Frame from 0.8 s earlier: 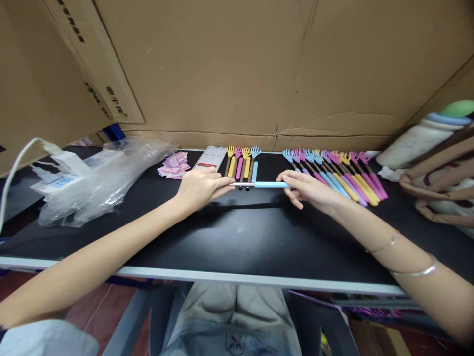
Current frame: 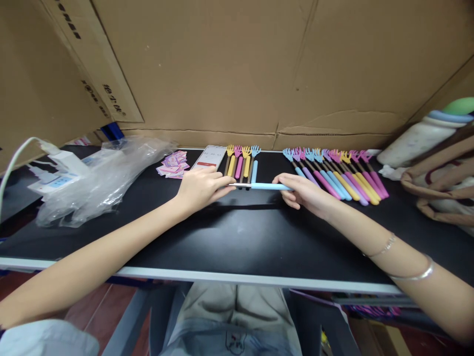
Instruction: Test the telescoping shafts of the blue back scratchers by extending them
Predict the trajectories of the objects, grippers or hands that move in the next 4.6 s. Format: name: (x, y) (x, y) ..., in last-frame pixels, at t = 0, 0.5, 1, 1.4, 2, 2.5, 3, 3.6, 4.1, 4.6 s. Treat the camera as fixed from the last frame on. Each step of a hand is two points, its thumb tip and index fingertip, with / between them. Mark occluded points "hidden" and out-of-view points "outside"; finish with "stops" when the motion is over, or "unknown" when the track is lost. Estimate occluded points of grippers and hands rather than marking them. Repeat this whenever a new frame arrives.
right hand: (276, 177)/(275, 186) (273, 184)/(273, 183) (272, 179)/(280, 183) (277, 174)/(287, 181) (274, 179)/(286, 187) (273, 180)/(284, 189) (277, 172)/(281, 183) (283, 176)/(289, 180) (272, 188)/(283, 187) (274, 187)/(285, 189)

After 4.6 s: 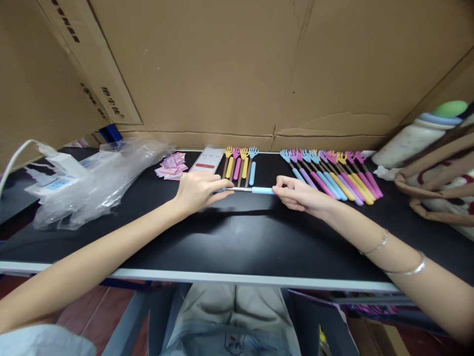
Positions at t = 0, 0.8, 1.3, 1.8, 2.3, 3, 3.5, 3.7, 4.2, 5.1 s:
blue telescoping back scratcher: (247, 190) (246, 190) (245, 183) (245, 184) (246, 188) (247, 185) (250, 190) (250, 193) (251, 189) (248, 201)
left hand: (232, 190)/(228, 186) (233, 190)/(231, 185) (231, 183)/(227, 179) (232, 186)/(227, 183) (233, 189)/(228, 186) (235, 185)/(230, 182) (240, 191)/(234, 188) (240, 194)/(234, 190) (237, 188)/(234, 185) (220, 207)/(223, 197)
right hand: (271, 188)/(282, 190) (269, 188)/(279, 193) (276, 175)/(280, 182) (276, 178)/(283, 185) (274, 181)/(284, 189) (277, 176)/(280, 186) (265, 195)/(266, 192) (264, 196)/(266, 195) (265, 192)/(266, 190) (280, 205)/(280, 200)

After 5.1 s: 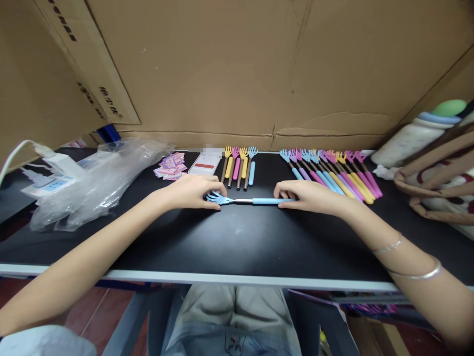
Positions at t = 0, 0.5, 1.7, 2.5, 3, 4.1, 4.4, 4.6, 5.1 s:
blue telescoping back scratcher: (247, 201) (249, 203) (250, 203) (253, 202) (253, 202) (252, 200) (252, 198) (253, 193) (256, 193)
left hand: (220, 207)/(222, 197) (218, 210)/(219, 198) (219, 209)/(220, 198) (221, 207)/(222, 198) (221, 207)/(222, 197) (224, 204)/(224, 195) (229, 199)/(226, 192) (235, 199)/(235, 192) (246, 190)/(242, 190)
right hand: (280, 205)/(280, 200) (284, 210)/(288, 205) (285, 211)/(288, 206) (286, 208)/(290, 205) (286, 209)/(289, 205) (273, 204)/(272, 201) (272, 199)/(270, 198) (272, 196)/(269, 194) (269, 198)/(262, 192)

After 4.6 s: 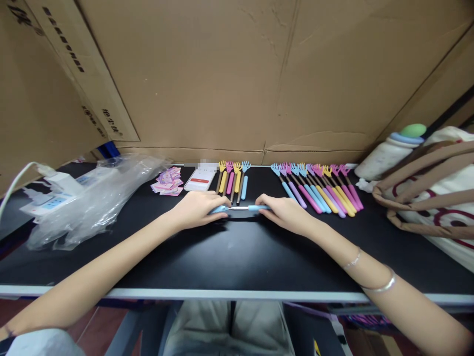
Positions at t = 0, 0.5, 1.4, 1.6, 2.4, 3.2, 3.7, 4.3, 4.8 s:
blue telescoping back scratcher: (244, 208) (246, 207) (249, 201) (245, 192) (259, 183) (264, 185) (259, 179) (254, 177) (246, 182)
left hand: (226, 214)/(227, 207) (237, 206)/(233, 204) (230, 200)/(220, 197) (214, 192)/(205, 191) (174, 180)/(170, 179) (158, 177)/(159, 176) (131, 166)/(130, 159) (124, 164)/(126, 158) (171, 173)/(167, 166)
right hand: (261, 211)/(258, 208) (258, 213)/(252, 207) (259, 203)/(264, 204) (270, 195)/(276, 197) (335, 189)/(338, 186) (357, 194)/(361, 190) (383, 178)/(389, 180) (374, 175)/(378, 173) (325, 174)/(329, 180)

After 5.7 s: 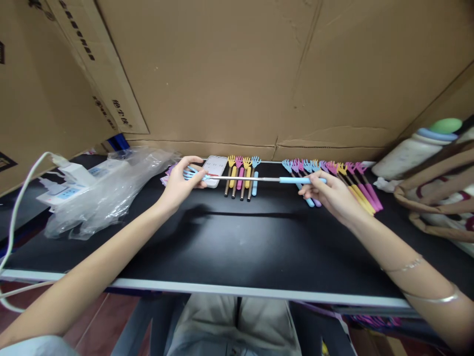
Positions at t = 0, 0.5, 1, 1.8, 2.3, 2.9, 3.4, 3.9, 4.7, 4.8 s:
blue telescoping back scratcher: (253, 179) (257, 182) (260, 182) (250, 194) (249, 197) (252, 189) (252, 192) (251, 200) (253, 205) (253, 206)
left hand: (209, 170)/(202, 162) (213, 172)/(203, 163) (209, 176)/(211, 174) (231, 193)/(230, 190) (233, 197)/(234, 193) (221, 189)/(218, 185) (218, 188)/(212, 189) (234, 198)/(229, 197) (239, 203)/(235, 200) (242, 206)/(237, 202)
right hand: (310, 175)/(311, 182) (314, 180)/(317, 188) (322, 176)/(320, 181) (294, 199)/(293, 197) (291, 202)/(287, 200) (299, 196)/(299, 197) (297, 200)/(296, 202) (286, 203)/(285, 208) (279, 209)/(278, 208) (276, 210)/(275, 210)

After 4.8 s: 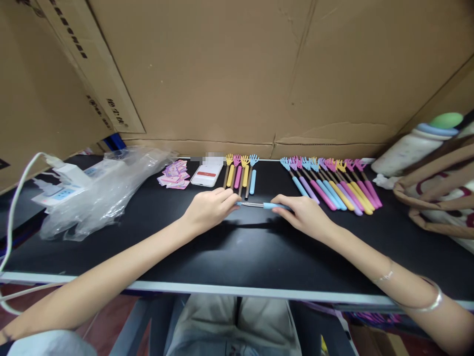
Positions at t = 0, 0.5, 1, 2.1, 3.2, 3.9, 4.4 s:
blue telescoping back scratcher: (250, 205) (250, 209) (263, 187) (271, 174) (262, 187) (261, 192) (259, 193)
left hand: (239, 205)/(234, 202) (241, 209)/(237, 203) (197, 186)/(192, 182) (162, 172)/(159, 169) (202, 186)/(195, 182) (221, 191)/(216, 189) (218, 189)/(213, 186)
right hand: (273, 209)/(272, 209) (263, 213)/(260, 207) (321, 192)/(322, 190) (379, 182)/(378, 178) (314, 193)/(309, 189) (288, 197)/(288, 199) (285, 197)/(286, 201)

